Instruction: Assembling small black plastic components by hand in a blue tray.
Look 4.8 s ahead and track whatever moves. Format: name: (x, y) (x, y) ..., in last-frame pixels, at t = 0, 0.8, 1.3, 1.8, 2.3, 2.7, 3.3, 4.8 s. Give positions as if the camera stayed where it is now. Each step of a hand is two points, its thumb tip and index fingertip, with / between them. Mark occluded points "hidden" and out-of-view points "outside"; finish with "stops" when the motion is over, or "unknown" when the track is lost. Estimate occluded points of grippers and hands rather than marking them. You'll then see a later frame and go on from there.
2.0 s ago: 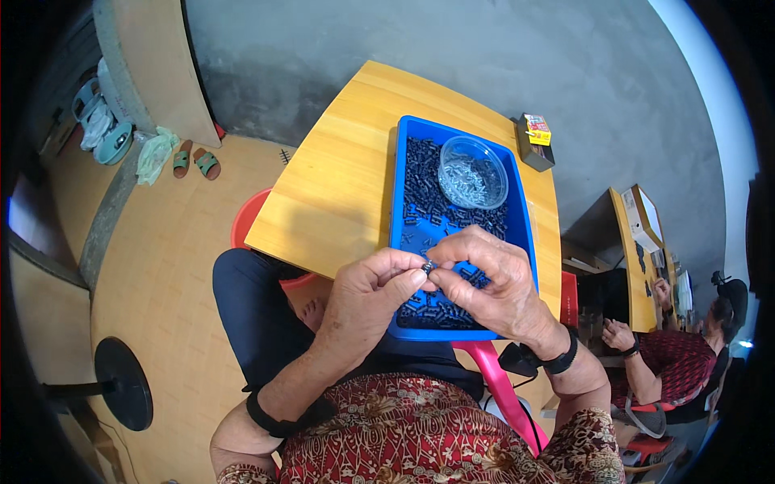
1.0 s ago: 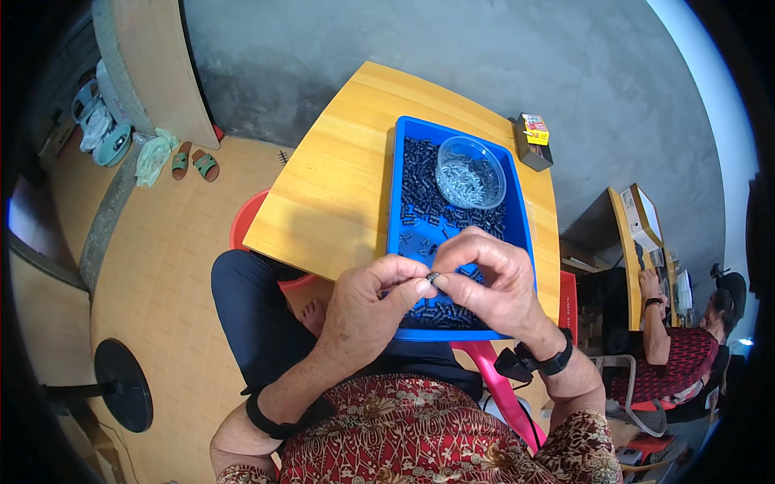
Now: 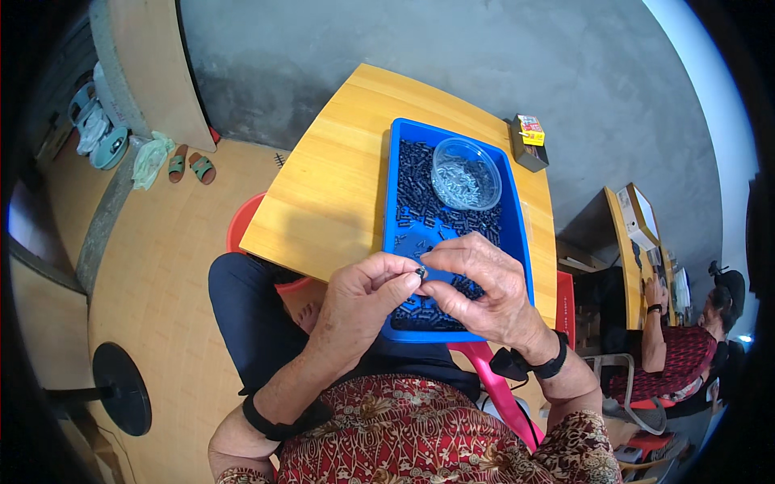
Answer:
small black plastic component: (421, 273) (423, 276) (420, 279) (417, 283) (415, 280) (410, 273) (404, 263) (391, 252)
left hand: (413, 279)/(420, 272) (416, 283)/(420, 279) (415, 286)/(415, 282) (411, 281)/(414, 278) (407, 276)/(412, 274) (410, 281)/(413, 275) (400, 269)/(405, 267) (389, 258)/(392, 253)
right hand: (429, 289)/(431, 263) (421, 287)/(429, 272) (421, 290)/(429, 277) (423, 287)/(427, 278) (420, 288)/(423, 274) (415, 286)/(421, 274) (436, 277)/(437, 250) (435, 257)/(439, 249)

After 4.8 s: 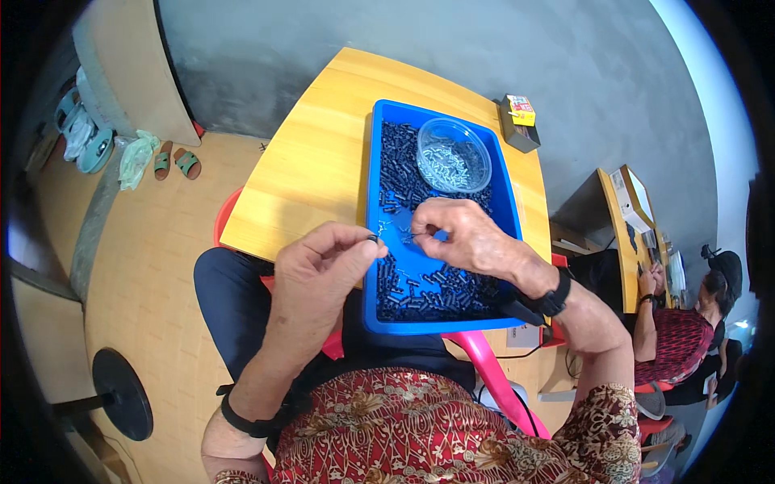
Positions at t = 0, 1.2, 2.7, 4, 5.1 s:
small black plastic component: (373, 238) (386, 240) (406, 256) stops
left hand: (371, 246)/(374, 239) (380, 251)/(380, 241) (397, 270)/(397, 261) (388, 256)/(397, 252) (395, 264)/(404, 267)
right hand: (422, 242)/(426, 234) (395, 260)/(397, 255) (423, 260)/(425, 253) (400, 269)/(414, 241) (401, 272)/(412, 251)

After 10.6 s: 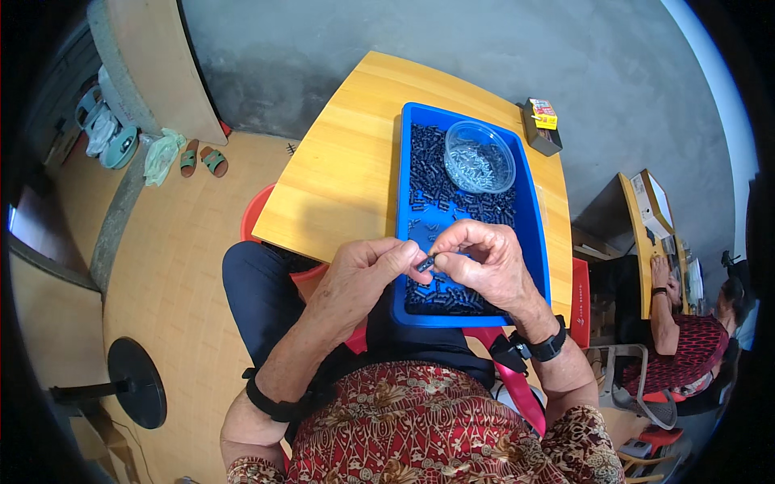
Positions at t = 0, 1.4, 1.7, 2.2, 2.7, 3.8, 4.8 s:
left hand: (413, 249)/(426, 262) (247, 186)/(251, 182) (371, 225)/(379, 217) (406, 244)/(413, 236) (404, 243)/(409, 237) (403, 242)/(409, 236) (411, 250)/(416, 243)
right hand: (438, 261)/(439, 259) (471, 247)/(469, 242) (483, 242)/(483, 236) (481, 228)/(477, 218) (460, 228)/(456, 217) (472, 229)/(465, 217) (450, 244)/(449, 239)

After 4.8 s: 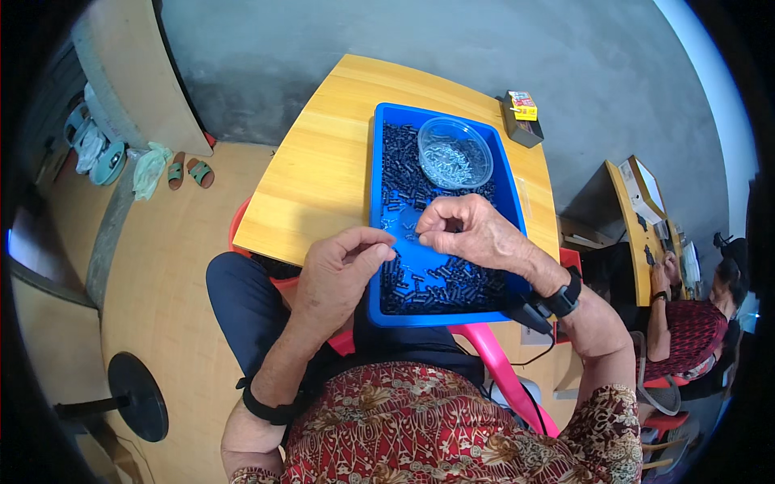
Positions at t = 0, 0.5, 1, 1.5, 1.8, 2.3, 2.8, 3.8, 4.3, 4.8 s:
small black plastic component: hidden (425, 234) (424, 248) (423, 263) (411, 259) (407, 260) (410, 268) (405, 257) (402, 252) (395, 247)
left hand: (385, 250)/(392, 242) (389, 253)/(393, 246) (391, 255)/(395, 247) (408, 272)/(408, 266) (401, 266)/(408, 258) (399, 267)/(405, 260) (402, 264)/(409, 262) (405, 267)/(411, 262) (397, 260)/(401, 252) (390, 254)/(393, 244)
right hand: (427, 242)/(427, 237) (455, 241)/(455, 233) (461, 253)/(458, 245) (423, 273)/(419, 259) (419, 270)/(424, 261) (411, 274)/(416, 261) (414, 281)/(418, 259) (412, 272)/(416, 259) (426, 257)/(428, 237) (454, 235)/(452, 228)

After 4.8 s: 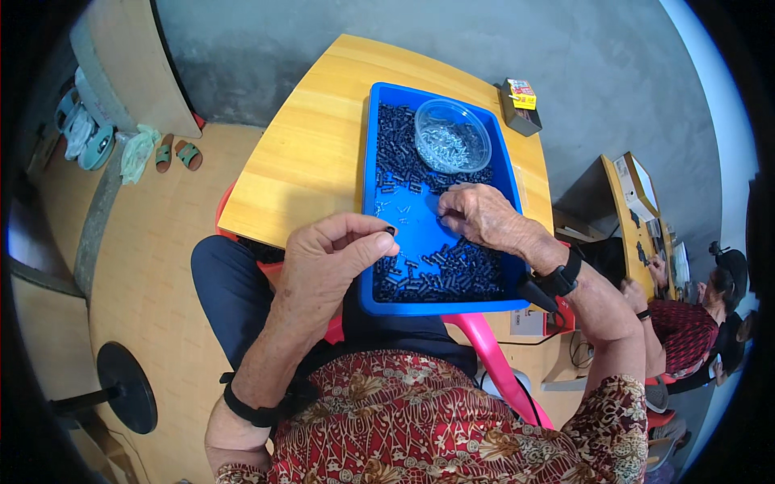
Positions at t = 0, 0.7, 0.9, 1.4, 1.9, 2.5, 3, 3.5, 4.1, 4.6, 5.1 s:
small black plastic component: (391, 231) (399, 237) (399, 237) (404, 244) (411, 249) (417, 255) (410, 253) (407, 249) (402, 243) (397, 250) (398, 242)
tiny metal pin: hidden hidden hidden (425, 220) (416, 248) hidden hidden hidden hidden hidden hidden
left hand: (386, 239)/(389, 228) (394, 245)/(396, 238) (394, 247)/(396, 240) (401, 254)/(402, 245) (405, 261)/(403, 250) (411, 266)/(410, 257) (408, 261)/(409, 253) (395, 256)/(402, 247) (393, 248)/(400, 241) stops
right hand: (450, 221)/(447, 214) (448, 223)/(443, 213) (445, 225)/(443, 215) (439, 225)/(441, 218) (429, 252)/(429, 250) (432, 261)/(433, 244) (422, 267)/(423, 253) (408, 263)/(416, 246) (404, 257)/(414, 241) stops

